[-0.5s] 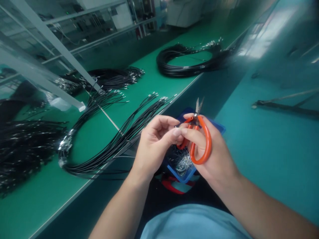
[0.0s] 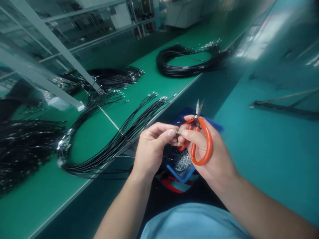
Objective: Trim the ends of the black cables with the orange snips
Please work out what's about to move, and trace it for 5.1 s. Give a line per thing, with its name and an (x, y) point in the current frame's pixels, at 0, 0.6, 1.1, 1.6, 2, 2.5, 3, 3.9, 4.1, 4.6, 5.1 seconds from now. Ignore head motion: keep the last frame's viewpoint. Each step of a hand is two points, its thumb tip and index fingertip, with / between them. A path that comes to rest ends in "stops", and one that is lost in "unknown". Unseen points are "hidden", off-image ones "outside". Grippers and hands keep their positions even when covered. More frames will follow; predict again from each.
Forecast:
orange-handled snips: (197, 134) (195, 135) (189, 134) (192, 132) (200, 134) (196, 136) (186, 143) (194, 138) (194, 143) (185, 145) (185, 145)
thin black cable: (176, 134) (167, 133) (163, 132) (172, 136) (172, 136) (173, 139) (169, 137) (173, 137) (169, 137) (166, 136) (166, 132)
left hand: (176, 131)/(177, 131) (167, 134)/(169, 135) (164, 134)/(170, 132) (176, 137)/(175, 144) (175, 137)/(172, 143) (175, 140)/(172, 147) (171, 138)/(168, 143) (173, 138)/(171, 145) (169, 137)/(167, 144) (167, 137)/(167, 141) (166, 133)/(167, 134)
right hand: (182, 130)/(189, 119) (184, 129)/(188, 122) (179, 127)/(182, 121) (178, 124)/(183, 117) (184, 125)/(193, 117) (178, 127)/(187, 120) (176, 135)/(178, 126) (179, 130)/(184, 122) (183, 133)/(185, 124) (181, 138)/(177, 131) unknown

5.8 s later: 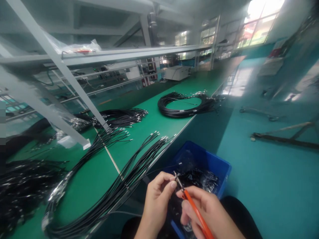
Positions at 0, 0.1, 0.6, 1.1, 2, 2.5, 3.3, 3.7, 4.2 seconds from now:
orange-handled snips: (190, 200) (190, 199) (191, 200) (200, 196) (208, 193) (199, 207) (196, 201) (196, 205) (197, 205)
thin black cable: (175, 180) (174, 179) (174, 181) (178, 179) (177, 184) (176, 185) (175, 184) (173, 185) (172, 186)
left hand: (176, 181)/(176, 184) (175, 180)/(175, 183) (176, 182)/(176, 185) (177, 182)/(180, 183) (178, 185)/(176, 191) (179, 187)/(176, 191) (177, 187)/(175, 190) (175, 186)/(174, 190) (173, 188)/(172, 191)
right hand: (177, 199)/(177, 199) (181, 197)/(179, 199) (182, 202)/(179, 203) (186, 204)/(189, 191) (195, 193)/(191, 178) (200, 207)/(187, 206) (192, 200)/(181, 199) (182, 219)/(182, 210) (192, 208)/(185, 207)

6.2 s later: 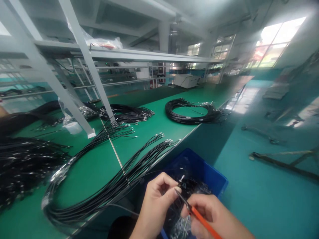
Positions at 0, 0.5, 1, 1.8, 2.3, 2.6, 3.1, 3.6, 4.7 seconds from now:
orange-handled snips: (196, 214) (201, 188) (198, 191) (199, 211) (201, 208) (201, 205) (207, 211) (205, 214) (222, 199)
thin black cable: (178, 185) (184, 194) (182, 192) (173, 192) (174, 193) (174, 192) (176, 193) (175, 198) (188, 214)
left hand: (182, 189)/(177, 193) (185, 196)/(181, 202) (184, 192)/(182, 200) (175, 187)/(176, 196) (176, 189)/(175, 196) (176, 190)/(175, 196) (176, 190)/(177, 197) (176, 196)/(177, 205) (183, 210)/(183, 212)
right hand: (185, 223)/(183, 213) (186, 187)/(187, 176) (185, 182)/(185, 173) (198, 216)/(186, 213) (196, 208)/(184, 212) (196, 216)/(186, 215) (207, 227)/(192, 220) (198, 221)/(186, 226) (215, 198)/(207, 191)

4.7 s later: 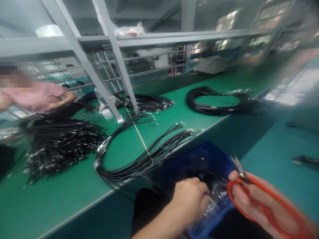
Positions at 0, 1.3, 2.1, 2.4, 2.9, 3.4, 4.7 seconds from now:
orange-handled snips: (252, 189) (211, 181) (255, 196) (251, 196) (239, 190) (229, 187) (225, 184)
thin black cable: (208, 196) (190, 211) hidden hidden hidden hidden hidden
thin black cable: hidden (185, 184) (220, 191) (220, 192) (212, 187) (206, 180) (202, 173)
left hand: (203, 192)/(202, 193) (185, 220)/(184, 213) (228, 201)/(217, 198) (229, 204)/(212, 198) (220, 198)/(206, 198) (216, 185)/(208, 180) (198, 172)/(206, 173)
right hand: (244, 187)/(233, 179) (199, 175)/(200, 166) (232, 185)/(236, 171) (229, 182)/(232, 171) (220, 176)/(225, 168) (213, 175)/(216, 168) (213, 172)/(217, 168)

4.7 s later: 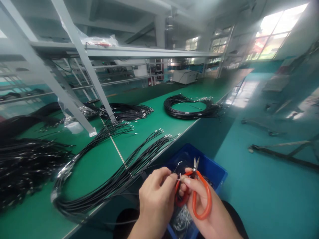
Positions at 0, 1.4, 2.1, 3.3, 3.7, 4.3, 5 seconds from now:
orange-handled snips: (196, 186) (192, 204) (189, 197) (204, 188) (201, 186) (207, 189) (214, 192)
thin black cable: (177, 180) (169, 175) (175, 176) (180, 179) (185, 183) (176, 178) (187, 201)
left hand: (173, 179)/(180, 179) (172, 177)/(171, 178) (177, 178)/(176, 181) (179, 180)/(181, 182) (182, 185)/(186, 189) (178, 179)/(175, 183) (186, 206)/(188, 207)
right hand: (186, 176)/(189, 172) (180, 206)/(179, 197) (175, 196)/(175, 195) (190, 187)/(192, 178) (185, 176)/(190, 172) unknown

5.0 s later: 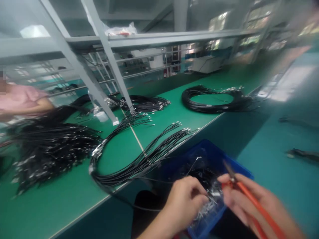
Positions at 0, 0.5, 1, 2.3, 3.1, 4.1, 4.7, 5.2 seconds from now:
orange-handled snips: (243, 193) (243, 194) (239, 190) (243, 180) (231, 185) (229, 180) (232, 187) (219, 195)
thin black cable: (191, 169) (176, 182) (178, 178) (213, 175) (207, 175) (203, 173) (202, 172) (192, 163)
left hand: (205, 199)/(207, 200) (159, 173)/(162, 173) (156, 169)/(154, 168) (209, 177)/(212, 183) (210, 173)/(207, 178) (205, 177)/(206, 179) (207, 175)/(202, 180) (195, 165)/(194, 168)
right hand: (220, 190)/(218, 182) (226, 183)/(222, 172) (225, 178)/(218, 173) (223, 166)/(227, 160) (213, 172)/(216, 166) (215, 169)/(214, 164) (213, 171)/(220, 165) (210, 188)/(211, 174)

